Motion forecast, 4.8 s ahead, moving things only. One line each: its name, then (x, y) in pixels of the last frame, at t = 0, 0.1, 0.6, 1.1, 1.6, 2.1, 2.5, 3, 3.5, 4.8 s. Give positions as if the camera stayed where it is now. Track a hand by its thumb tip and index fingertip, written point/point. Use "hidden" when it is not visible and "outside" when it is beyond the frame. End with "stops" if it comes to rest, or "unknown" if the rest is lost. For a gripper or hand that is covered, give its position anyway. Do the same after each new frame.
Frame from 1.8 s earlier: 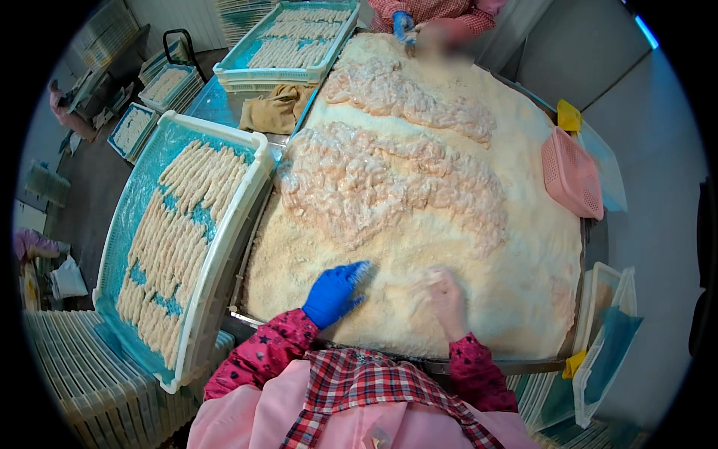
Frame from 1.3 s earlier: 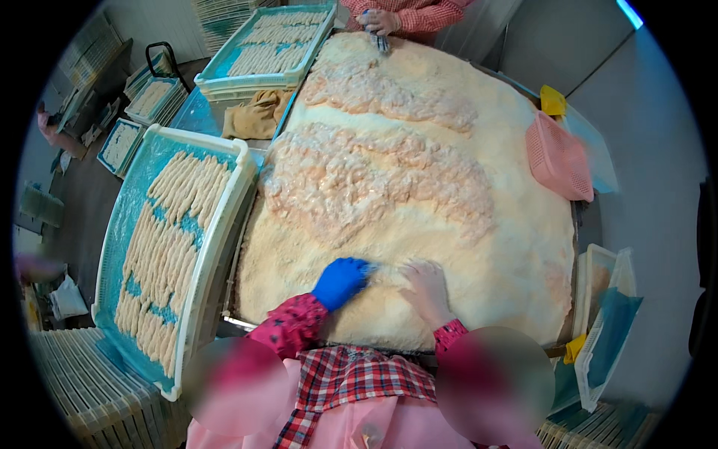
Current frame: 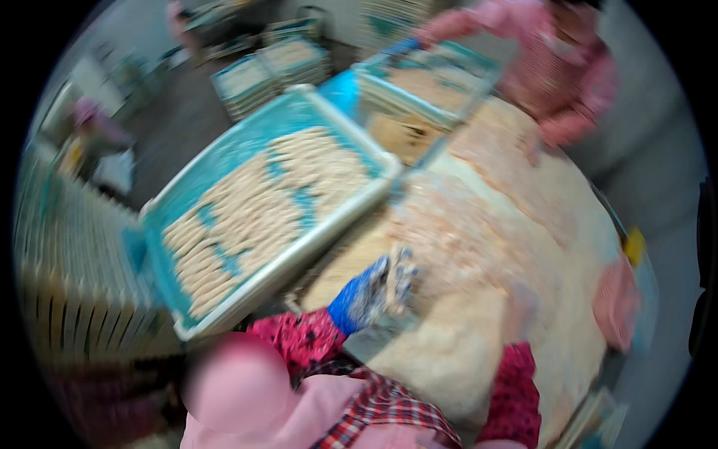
breaded chicken strip: (393, 278) (336, 224) (238, 156) hidden hidden hidden hidden hidden hidden hidden
breaded chicken strip: hidden hidden hidden (455, 324) (444, 333) (419, 311) (368, 309) (161, 204) hidden hidden
breaded chicken strip: hidden hidden hidden hidden hidden hidden hidden (501, 312) (492, 334) (430, 324)
left hand: (385, 257)/(407, 253) (316, 202)/(341, 191) (234, 147)/(246, 149) (358, 283)/(369, 256) (427, 343)/(444, 331) (429, 317)/(434, 314) (368, 288)/(388, 290) (155, 194)/(164, 190) (199, 175)/(215, 166) (427, 291)/(450, 293)
right hand: (509, 297)/(511, 290) (513, 299)/(516, 292) (514, 300)/(519, 291) (476, 360)/(484, 348) (482, 366)/(495, 359) (447, 312)/(454, 303) (470, 321)/(474, 312) (492, 312)/(496, 306) (491, 334)/(494, 321) (445, 350)/(451, 330)

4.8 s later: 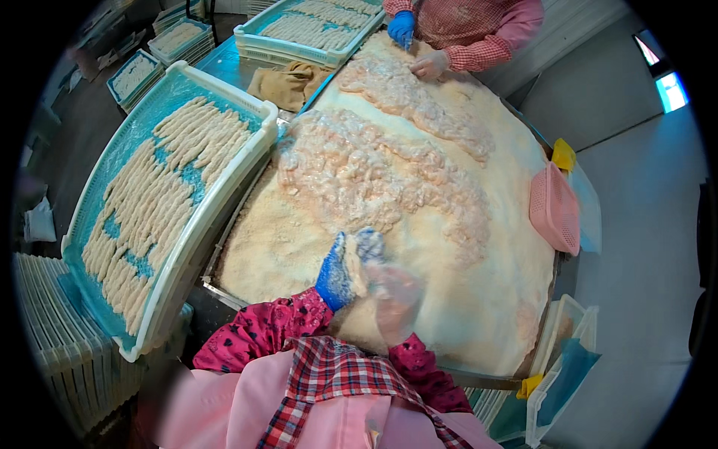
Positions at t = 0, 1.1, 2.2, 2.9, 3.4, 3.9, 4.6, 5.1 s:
breaded chicken strip: (355, 265) (372, 277) (92, 232) hidden hidden hidden hidden hidden
breaded chicken strip: hidden hidden hidden (447, 197) (399, 267) (381, 272) (372, 278) (337, 274)
left hand: (340, 232)/(367, 228) (364, 252)/(381, 252) (83, 204)/(93, 195) (377, 291)/(389, 283) (341, 271)/(348, 260) (351, 282)/(359, 256) (370, 281)/(376, 256) (328, 246)/(354, 252)
right hand: (375, 288)/(375, 266) (372, 267)/(381, 236) (438, 221)/(438, 210) (443, 206)/(448, 199) (408, 275)/(420, 254) (394, 298)/(402, 274) (400, 262)/(410, 241) (435, 233)/(446, 218)

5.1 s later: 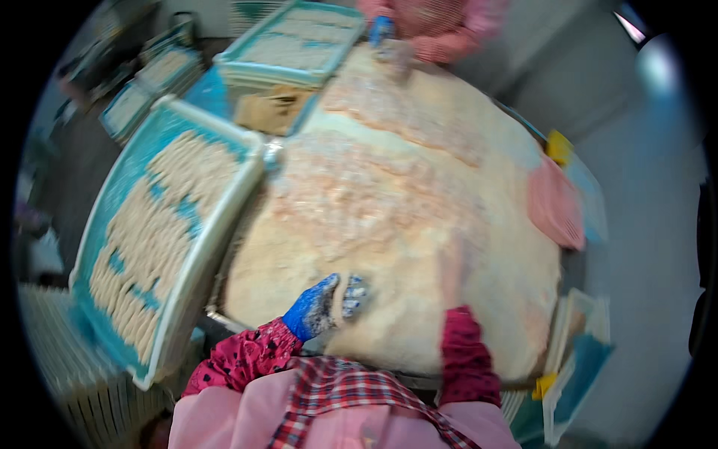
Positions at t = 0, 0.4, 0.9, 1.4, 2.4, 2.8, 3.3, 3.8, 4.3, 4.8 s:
breaded chicken strip: (339, 299) (91, 238) hidden hidden hidden hidden hidden hidden hidden hidden
breaded chicken strip: hidden (481, 239) (436, 301) (404, 287) (380, 294) (322, 255) (167, 141) hidden hidden hidden
breaded chicken strip: hidden hidden hidden hidden hidden hidden (484, 287) (397, 301) (416, 298) (390, 288)
left hand: (329, 271)/(355, 276) (83, 239)/(91, 226) (102, 228)/(108, 215) (331, 295)/(346, 273) (368, 284)/(375, 278) (305, 231)/(327, 228) (163, 125)/(176, 130) (234, 185)/(249, 162) (359, 289)/(370, 263) (369, 296)/(384, 276)
right hand: (436, 251)/(447, 235) (476, 246)/(478, 238) (439, 297)/(438, 292) (403, 294)/(409, 278) (371, 293)/(386, 262) (471, 280)/(476, 278) (476, 284)/(482, 281) (415, 326)/(424, 305) (420, 304)/(426, 294) (402, 300)/(405, 289)

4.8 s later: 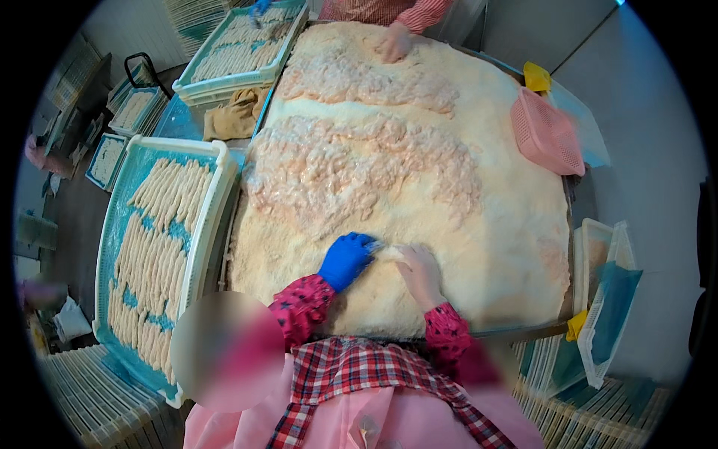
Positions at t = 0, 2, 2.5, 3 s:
breaded chicken strip: (387, 251) (119, 281) hidden hidden
left hand: (369, 265)/(378, 241) (105, 287)/(111, 283) (158, 249)/(158, 227) (339, 265)/(342, 227)
right hand: (402, 261)/(402, 250) (490, 213)/(490, 211) (426, 259)/(433, 239) (401, 270)/(406, 245)

